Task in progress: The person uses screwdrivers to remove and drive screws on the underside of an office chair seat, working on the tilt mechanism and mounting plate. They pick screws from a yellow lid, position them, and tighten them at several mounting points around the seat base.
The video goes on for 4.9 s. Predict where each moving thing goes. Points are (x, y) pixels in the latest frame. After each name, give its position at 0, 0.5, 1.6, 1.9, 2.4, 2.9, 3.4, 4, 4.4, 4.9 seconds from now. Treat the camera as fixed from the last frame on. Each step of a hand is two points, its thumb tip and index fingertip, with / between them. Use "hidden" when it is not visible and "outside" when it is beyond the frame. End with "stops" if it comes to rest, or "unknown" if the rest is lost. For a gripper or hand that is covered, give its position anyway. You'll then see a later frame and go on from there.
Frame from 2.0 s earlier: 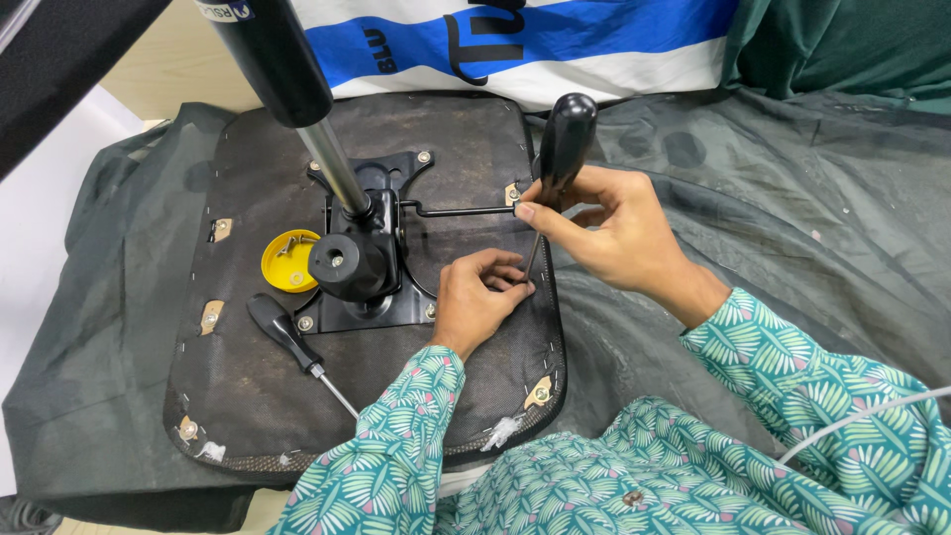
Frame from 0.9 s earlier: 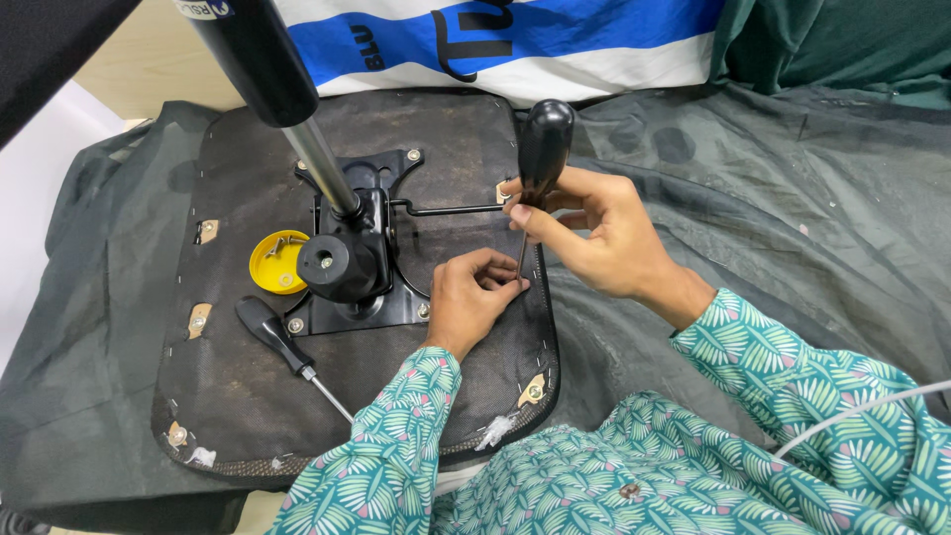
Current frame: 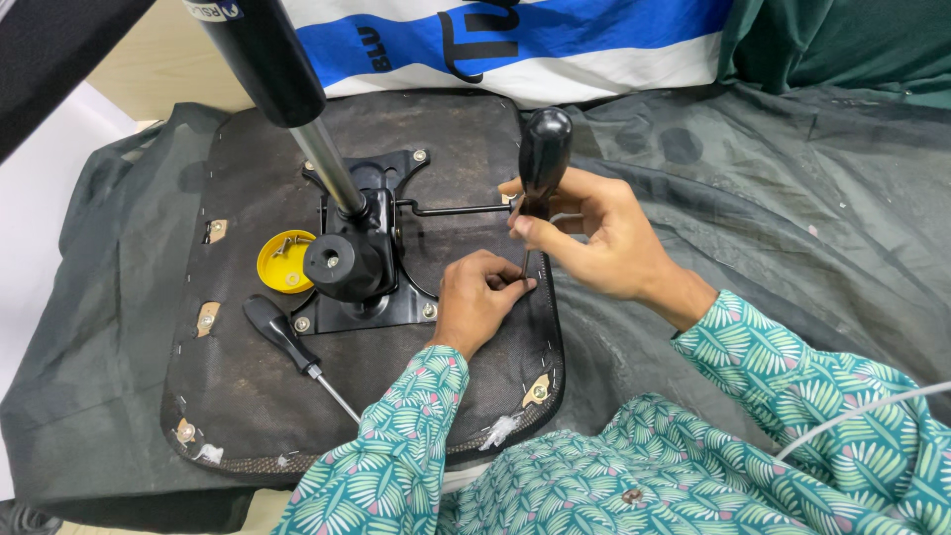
large black-handled screwdriver: (541, 175) (563, 169) (540, 175) (546, 175) (571, 215) (552, 237) (586, 175) (646, 271) (624, 298) (592, 303)
left hand: (532, 285)/(519, 275) (531, 286)/(521, 278) (531, 286)/(519, 278) (528, 289)/(520, 275) (526, 282)/(509, 278) (517, 285)/(506, 279) (493, 304)/(498, 269) (533, 409)/(530, 397) stops
right hand: (520, 230)/(510, 189) (518, 225)/(539, 194) (515, 228)/(517, 193) (511, 224)/(525, 190) (541, 239)/(562, 240) (528, 247)/(534, 254) (560, 198)/(560, 196) (618, 285)/(609, 285) (595, 323)/(589, 325) (555, 332)/(558, 351)

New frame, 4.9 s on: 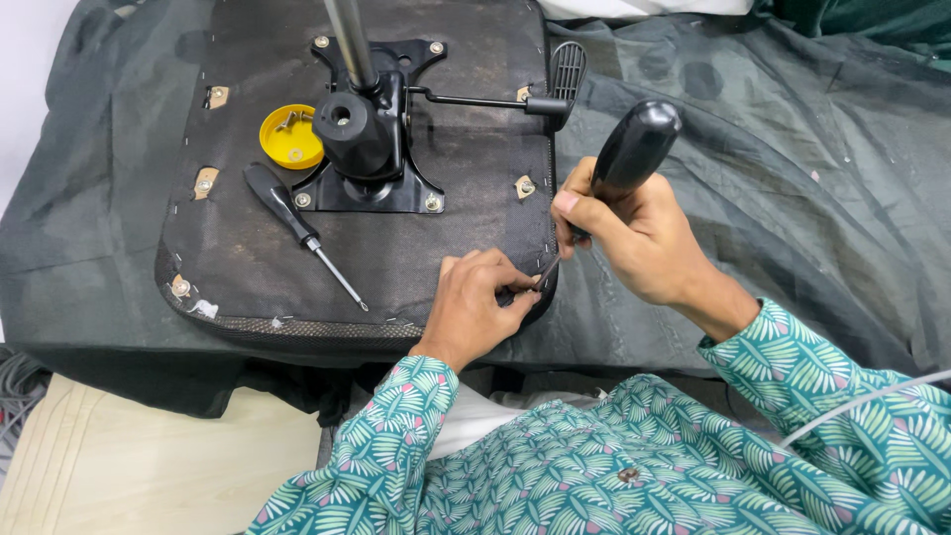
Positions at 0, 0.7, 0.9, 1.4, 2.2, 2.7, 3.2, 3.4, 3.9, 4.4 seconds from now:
large black-handled screwdriver: (615, 175) (621, 196) (625, 145) (527, 63) (434, 70) (428, 59) (662, 11) (645, 43) (631, 40) (608, 45)
left hand: (533, 297)/(531, 290) (532, 296)/(530, 286) (514, 276)/(514, 258) (439, 195)/(430, 182) (440, 191)/(434, 176) (436, 192)/(426, 180) (525, 184)/(513, 155) (539, 181)/(532, 173) (545, 176)/(534, 174) (549, 174)/(534, 177)
right hand: (571, 204)/(571, 224) (581, 251)/(577, 227) (580, 198)/(569, 177) (484, 104)/(492, 72) (409, 127)/(410, 100) (404, 107)/(405, 79) (625, 40)/(618, 9) (613, 72)/(611, 47) (595, 86)/(589, 57) (582, 96)/(573, 67)

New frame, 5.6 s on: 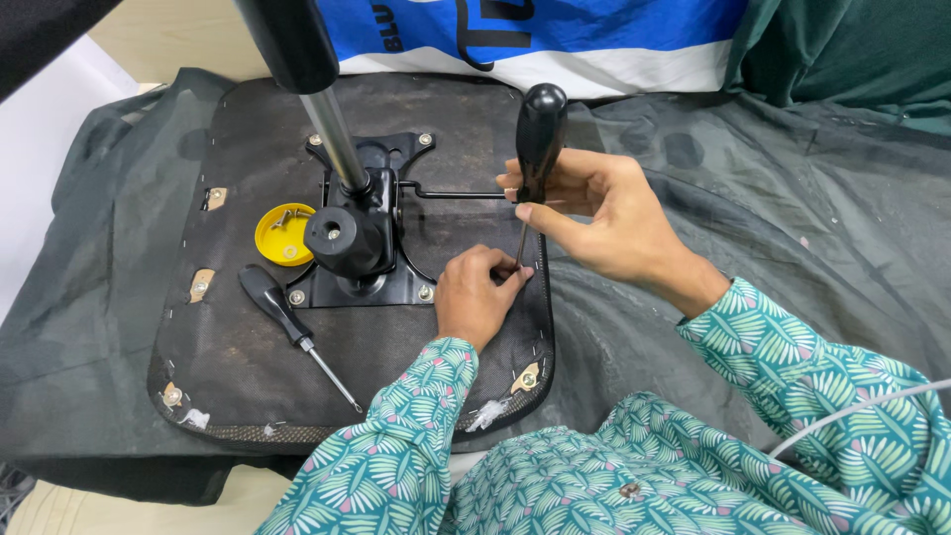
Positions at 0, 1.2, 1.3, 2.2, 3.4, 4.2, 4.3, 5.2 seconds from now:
large black-handled screwdriver: (535, 160) (532, 258) (533, 257) (545, 243) (593, 161) (559, 175) (554, 173) (561, 209)
right hand: (522, 218)/(516, 174) (518, 283)/(530, 279) (521, 283)/(536, 279) (524, 260)/(536, 260) (564, 182)/(557, 167) (512, 220)/(534, 188) (524, 220)/(528, 186) (522, 220)/(548, 233)

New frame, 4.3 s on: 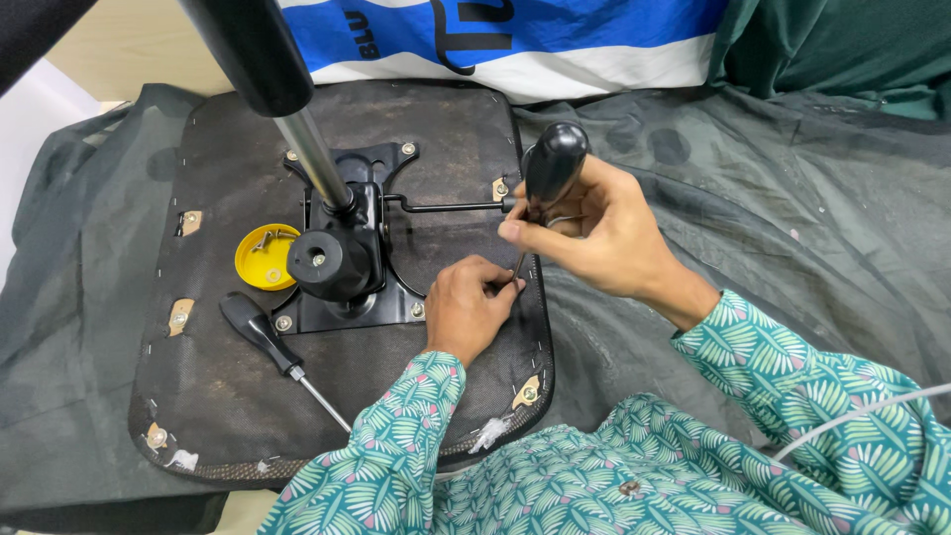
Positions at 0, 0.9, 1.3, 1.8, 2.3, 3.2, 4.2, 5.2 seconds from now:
large black-handled screwdriver: (545, 183) (553, 216) (537, 253) (544, 249) (570, 205) (584, 181) (549, 206) (650, 73)
left hand: (520, 282)/(509, 280) (522, 286)/(504, 283) (516, 287)/(506, 281) (509, 288)/(513, 278) (514, 286)/(511, 278) (523, 287)/(514, 281) (522, 288)/(513, 286) (525, 261)/(515, 261)
right hand: (518, 234)/(519, 198) (514, 229)/(541, 241) (532, 278)/(526, 269) (539, 268)/(535, 269) (542, 219)/(545, 226) (553, 193)/(544, 204) (502, 246)/(519, 220) (622, 81)/(625, 70)

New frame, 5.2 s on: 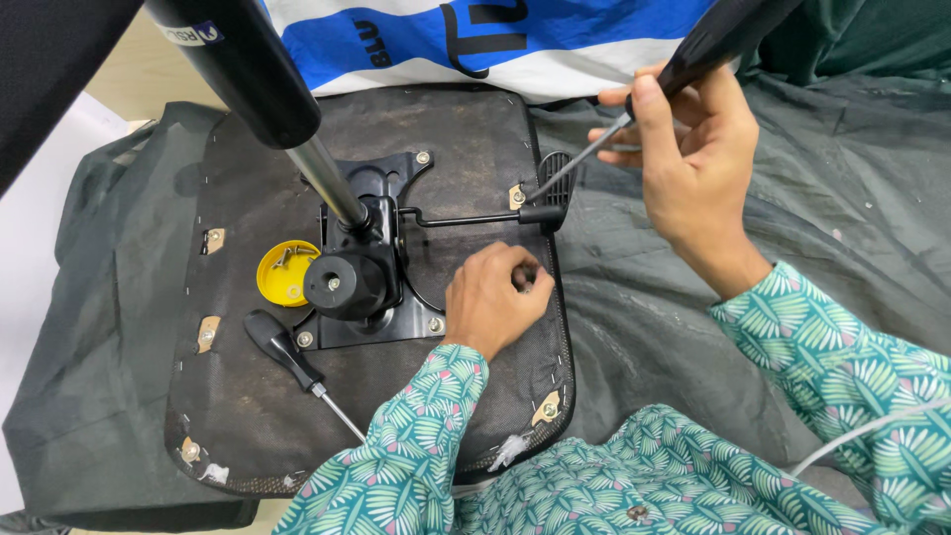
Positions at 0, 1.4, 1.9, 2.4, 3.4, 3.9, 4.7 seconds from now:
large black-handled screwdriver: (676, 74) (598, 55) (565, 79) (546, 58) (562, 65) (557, 75) (695, 85)
left hand: (542, 272)/(532, 271) (525, 189)/(528, 178) (528, 186)/(522, 171) (532, 187)/(523, 176) (528, 193)/(521, 180) (524, 195)/(520, 183) (517, 203)/(519, 181)
right hand: (644, 85)/(648, 71) (572, 79)/(571, 55) (519, 113)/(560, 91) (534, 98)/(531, 68) (526, 100)/(554, 72) (519, 107)/(559, 88) (659, 107)/(638, 89)

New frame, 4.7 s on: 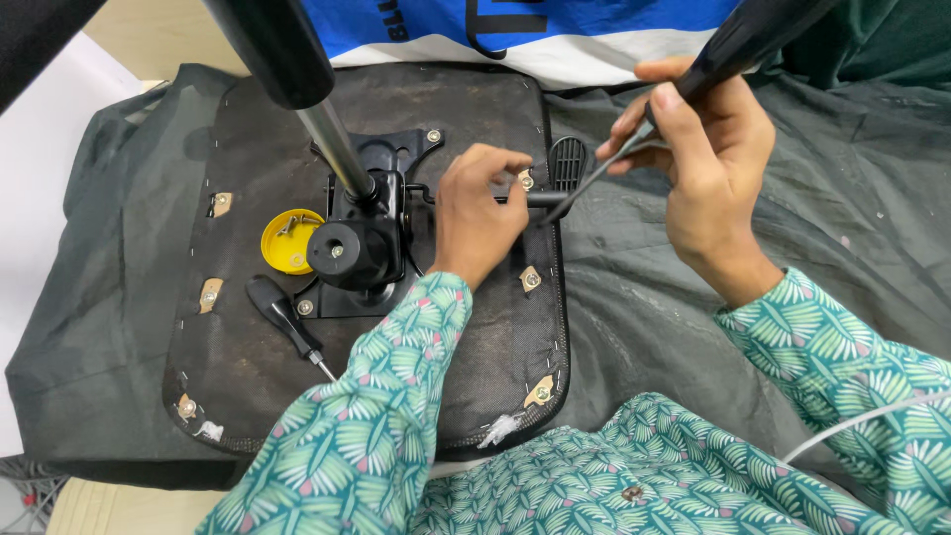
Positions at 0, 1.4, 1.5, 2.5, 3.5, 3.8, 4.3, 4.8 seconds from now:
large black-handled screwdriver: (701, 74) (574, 194) (571, 193) (568, 198) (545, 187) (534, 197) (629, 116) (655, 21)
left hand: (518, 188)/(522, 165) (543, 291)/(528, 285) (541, 290)/(528, 285) (540, 289)/(529, 285) (539, 290)/(530, 285) (539, 290)/(529, 285) (535, 257)/(527, 249) (523, 166)/(523, 145)
right hand: (664, 94)/(645, 76) (544, 236)/(547, 204) (551, 237)/(540, 198) (529, 243)/(545, 199) (532, 241)/(532, 212) (524, 248)/(539, 228) (596, 156)/(606, 134) (628, 43)/(641, 6)

